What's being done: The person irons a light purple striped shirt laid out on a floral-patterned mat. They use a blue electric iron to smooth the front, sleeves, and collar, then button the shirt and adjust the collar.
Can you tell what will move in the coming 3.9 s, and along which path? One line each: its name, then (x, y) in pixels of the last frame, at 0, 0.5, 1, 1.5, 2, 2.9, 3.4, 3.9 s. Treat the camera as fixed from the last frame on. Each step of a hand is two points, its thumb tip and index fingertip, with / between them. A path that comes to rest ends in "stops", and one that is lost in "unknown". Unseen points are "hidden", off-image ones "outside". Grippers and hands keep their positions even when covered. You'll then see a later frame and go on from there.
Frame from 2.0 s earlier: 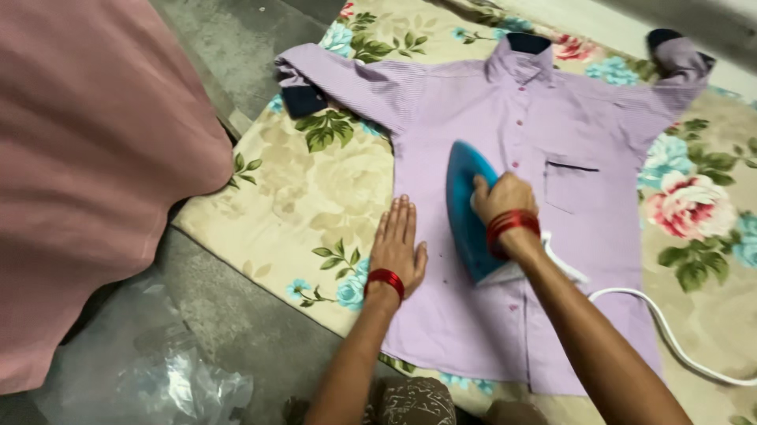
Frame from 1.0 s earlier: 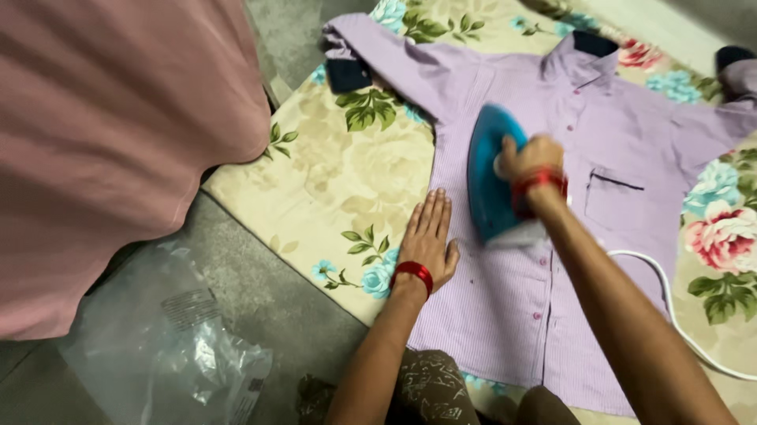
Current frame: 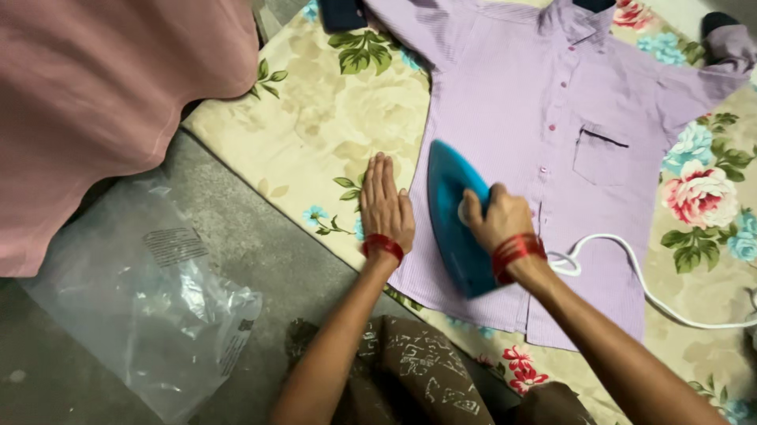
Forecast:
blue electric iron: (466, 220) (456, 206) (444, 275) (484, 294) (468, 257) (478, 229) (473, 197) (488, 96)
left hand: (403, 193)/(384, 156) (389, 187)/(379, 153) (355, 154)/(361, 135) (362, 154)/(365, 138) (378, 171)/(359, 142) (414, 209)/(383, 155) (411, 193)/(388, 151) (431, 130)/(438, 97)
right hand: (469, 192)/(493, 203) (458, 177)/(484, 188) (440, 284)/(462, 268) (487, 306)/(499, 284) (465, 232)/(493, 242) (477, 201)/(502, 214) (472, 163)/(488, 186) (494, 56)/(510, 79)

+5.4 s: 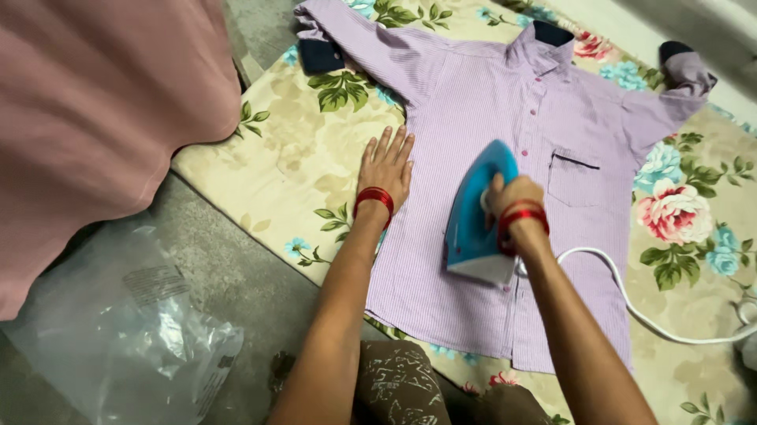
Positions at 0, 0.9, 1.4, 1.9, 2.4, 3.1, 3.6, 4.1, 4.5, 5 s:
blue electric iron: (485, 214) (483, 152) (460, 258) (446, 187) (445, 215) (457, 360) (664, 288) (601, 231) (603, 203) (617, 275)
left hand: (409, 162)/(410, 134) (406, 164)/(407, 136) (402, 167)/(399, 139) (393, 162)/(389, 141) (386, 155)/(386, 138) (402, 151)/(398, 158) (558, 280)/(559, 224) (548, 294)/(550, 232) stops
right hand: (497, 175)/(500, 207) (491, 118)/(499, 144) (459, 231)/(482, 246) (443, 154)/(461, 177) (439, 185)/(460, 205) (449, 339)/(468, 328) (651, 265)/(684, 278) (606, 202)/(621, 223) (610, 169)/(619, 196) (625, 242)/(635, 268)

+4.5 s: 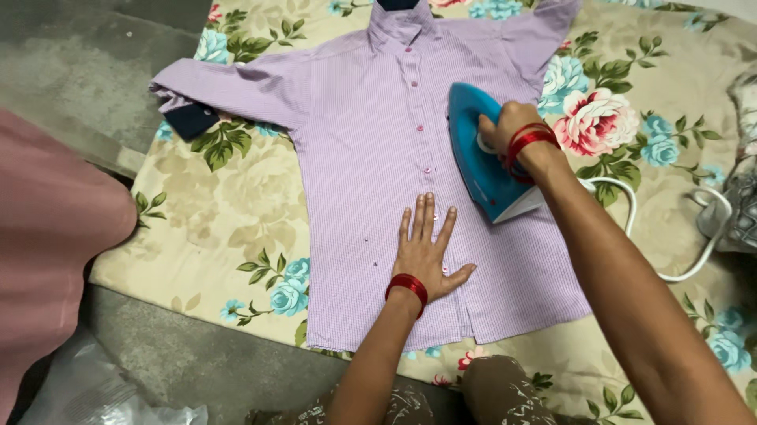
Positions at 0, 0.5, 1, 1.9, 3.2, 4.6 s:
blue electric iron: (490, 153) (533, 210) (529, 149) (556, 251) (638, 139) (638, 139)
light purple striped shirt: (423, 156) (423, 156) (423, 156) (423, 156) (423, 156) (437, 226)
left hand: (473, 266)/(452, 206) (477, 266)/(454, 206) (473, 264)/(451, 205) (476, 270)/(453, 219) (395, 222)/(366, 190) (329, 317)/(320, 276)
right hand: (481, 119)/(504, 139) (526, 182)/(551, 201) (531, 118)/(558, 128) (551, 244)/(578, 259) (597, 141)/(603, 132) (579, 268)/(577, 254)

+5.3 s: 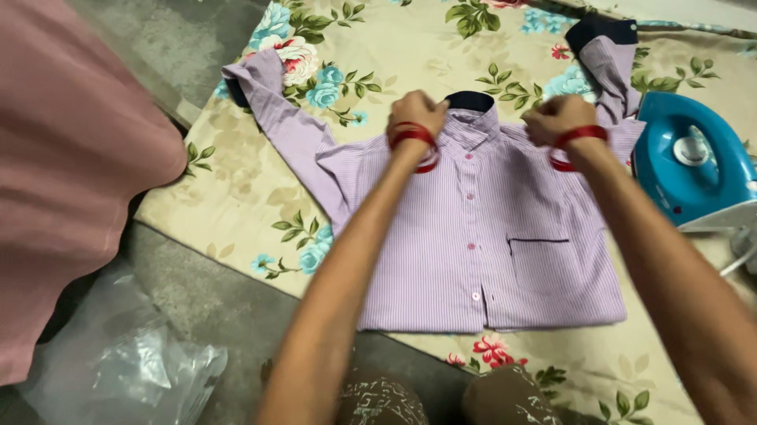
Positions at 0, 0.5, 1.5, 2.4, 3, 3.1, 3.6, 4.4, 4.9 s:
light purple striped shirt: (471, 227) (466, 218) (461, 220) (461, 217) (460, 215) (461, 212) stops
left hand: (447, 106)/(428, 112) (439, 108)/(435, 108) (420, 135)/(400, 139) (473, 163)/(445, 158) (458, 125)/(467, 118) (448, 131)/(457, 127) (449, 128)/(432, 144) (433, 125)/(440, 130) (424, 128)/(431, 134)
right hand: (527, 116)/(534, 123) (482, 106)/(490, 107) (494, 138)/(508, 141) (477, 145)/(494, 155) (487, 141)/(489, 141) (488, 141)/(491, 138) (477, 143)/(483, 135) (479, 142)/(482, 132) (484, 148)/(488, 113)

